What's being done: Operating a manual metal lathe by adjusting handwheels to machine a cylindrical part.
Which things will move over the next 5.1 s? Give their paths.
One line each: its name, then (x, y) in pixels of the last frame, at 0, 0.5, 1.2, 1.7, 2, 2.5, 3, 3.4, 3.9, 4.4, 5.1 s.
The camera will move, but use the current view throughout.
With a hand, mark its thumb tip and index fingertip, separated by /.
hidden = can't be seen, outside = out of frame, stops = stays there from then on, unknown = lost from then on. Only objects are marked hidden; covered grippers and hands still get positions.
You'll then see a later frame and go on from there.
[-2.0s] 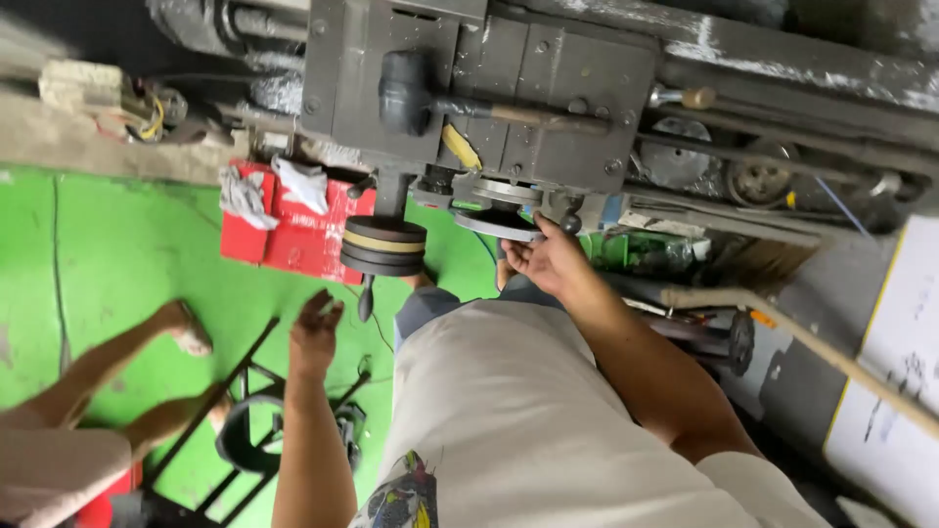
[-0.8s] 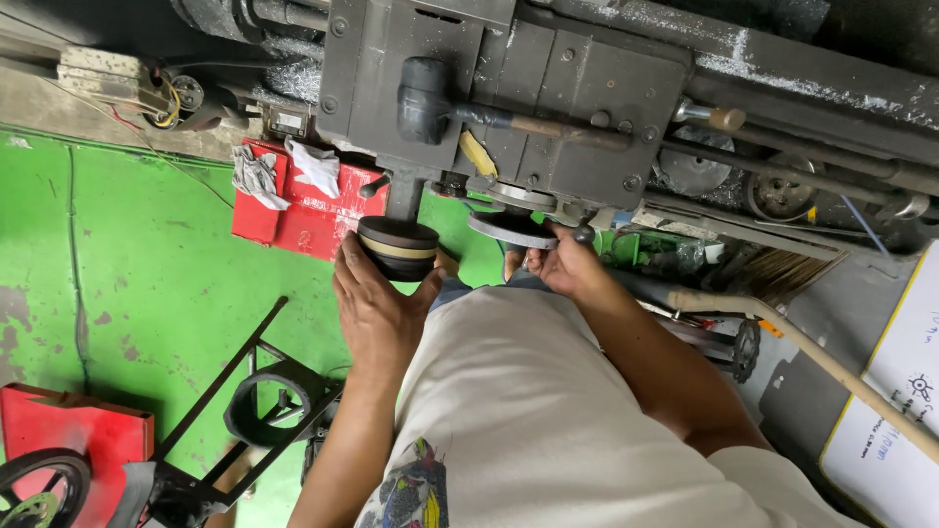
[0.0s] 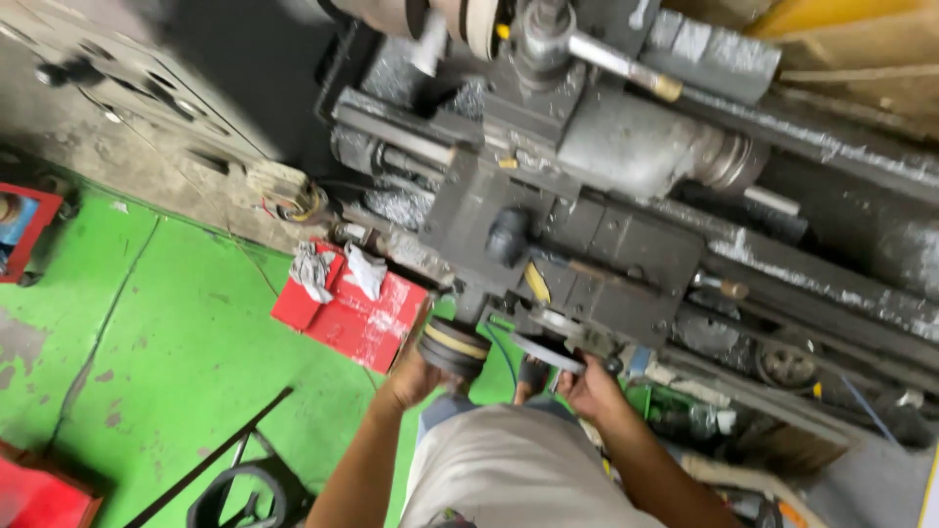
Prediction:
left hand: (464, 356)/(468, 338) (498, 369)/(426, 313) (443, 349)/(436, 321) (494, 384)/(421, 313) (474, 369)/(427, 312) (474, 371)/(411, 305) (454, 360)/(436, 313) (486, 371)/(424, 307) (438, 348)/(440, 311) (467, 365)/(428, 309) (483, 373)/(419, 309)

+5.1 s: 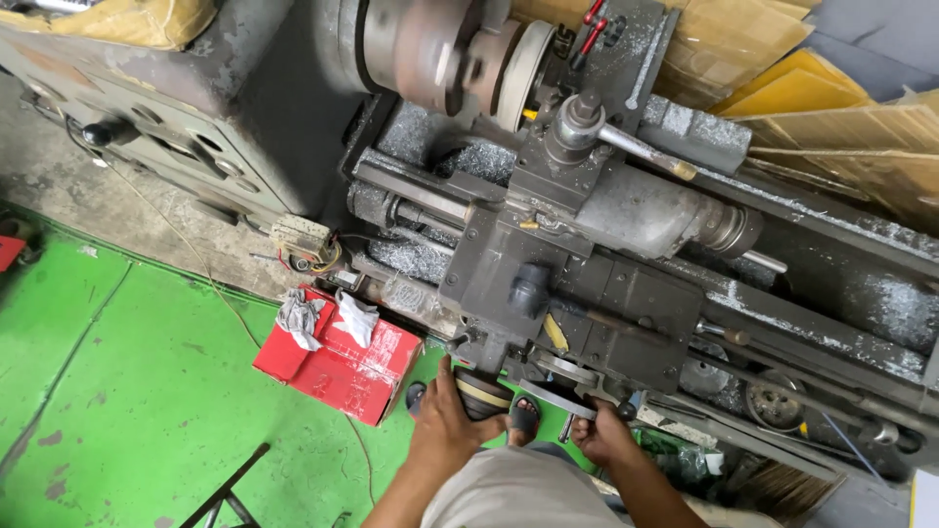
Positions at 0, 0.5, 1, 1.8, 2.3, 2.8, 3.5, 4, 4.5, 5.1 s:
left hand: (510, 420)/(443, 356) (451, 390)/(466, 368) (493, 411)/(457, 357) (488, 405)/(458, 357) (515, 421)/(449, 354) (454, 390)/(484, 378) (477, 404)/(466, 363) (510, 418)/(446, 357) (512, 413)/(442, 351) (504, 410)/(449, 351)

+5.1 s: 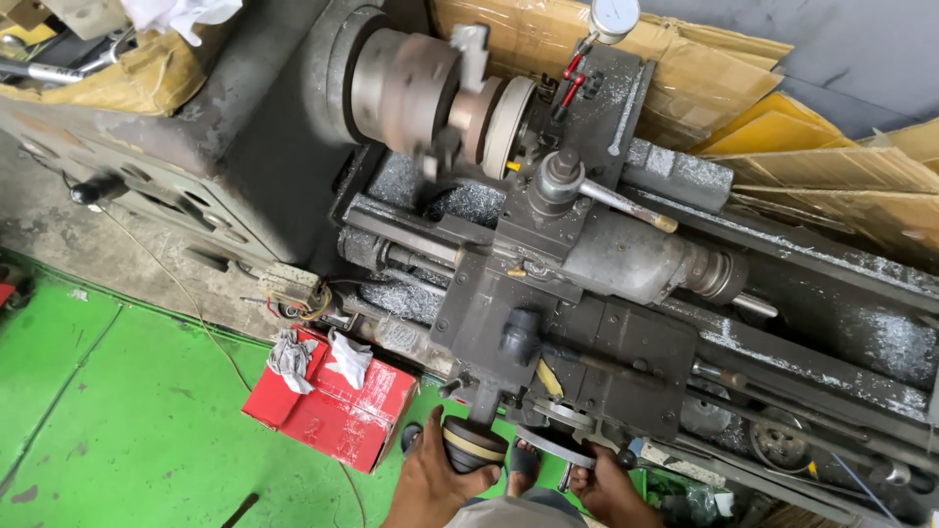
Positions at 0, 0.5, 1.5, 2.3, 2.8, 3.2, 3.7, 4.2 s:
left hand: (494, 469)/(437, 404) (493, 468)/(435, 403) (488, 467)/(439, 403) (490, 468)/(438, 403) (490, 468)/(446, 405) (490, 466)/(445, 403) (490, 468)/(443, 404) (448, 453)/(461, 420)

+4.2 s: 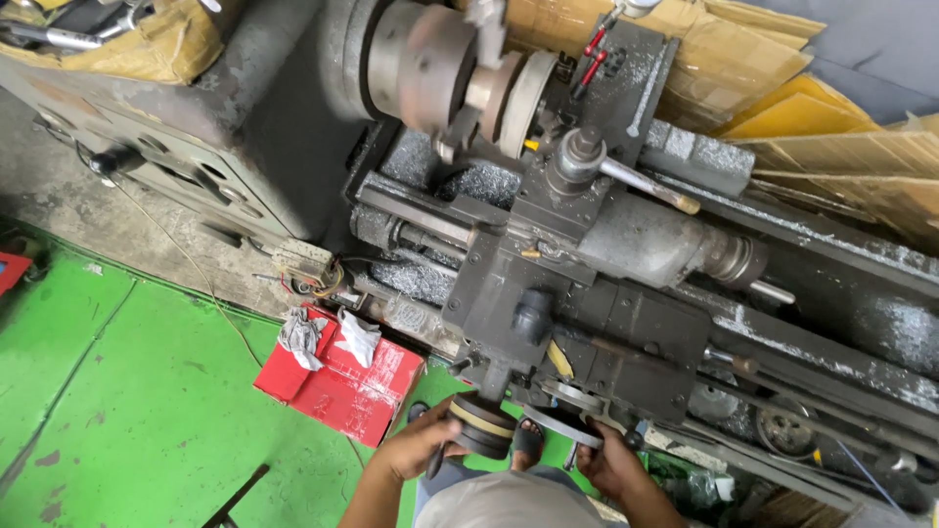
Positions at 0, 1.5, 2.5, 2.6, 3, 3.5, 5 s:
left hand: (459, 426)/(471, 395) (433, 407)/(500, 413) (439, 412)/(506, 414) (438, 411)/(505, 413) (439, 411)/(503, 407) (472, 433)/(455, 395) (591, 443)/(545, 402)

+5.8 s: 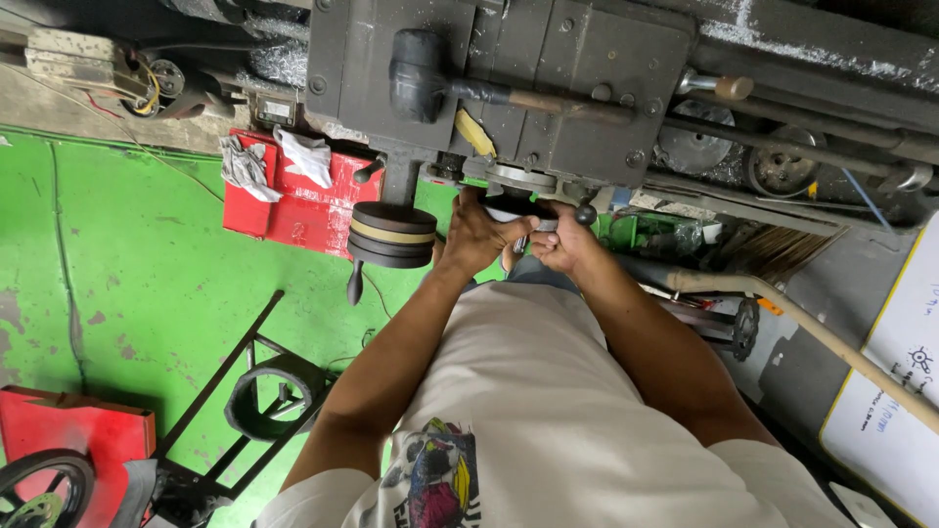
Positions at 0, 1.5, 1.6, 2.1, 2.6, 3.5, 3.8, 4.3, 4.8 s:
left hand: (534, 225)/(484, 196) (540, 214)/(481, 186) (540, 213)/(481, 187) (538, 218)/(478, 192) (529, 230)/(470, 194) (349, 253)/(348, 207) (283, 212)/(286, 206) (391, 265)/(327, 199) (400, 262)/(327, 198)
right hand: (540, 203)/(539, 213) (548, 206)/(541, 219) (547, 206)/(540, 219) (560, 212)/(546, 226) (543, 201)/(537, 212) (550, 207)/(544, 213) stops

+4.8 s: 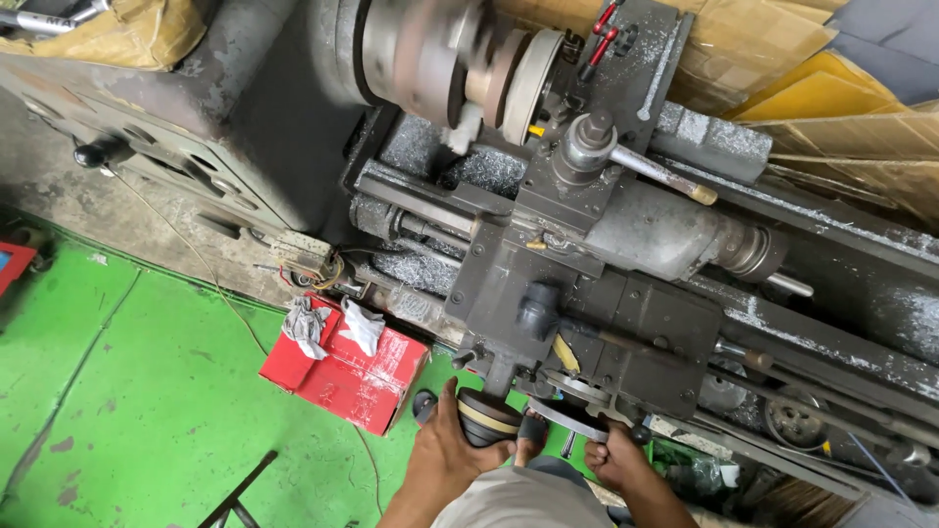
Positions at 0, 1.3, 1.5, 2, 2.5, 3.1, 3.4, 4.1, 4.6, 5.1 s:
left hand: (513, 445)/(452, 379) (519, 445)/(449, 379) (521, 442)/(448, 378) (521, 444)/(449, 378) (520, 445)/(449, 379) (524, 449)/(450, 378) (463, 421)/(475, 389) (450, 411)/(510, 407) (466, 453)/(437, 413) (568, 443)/(527, 404)

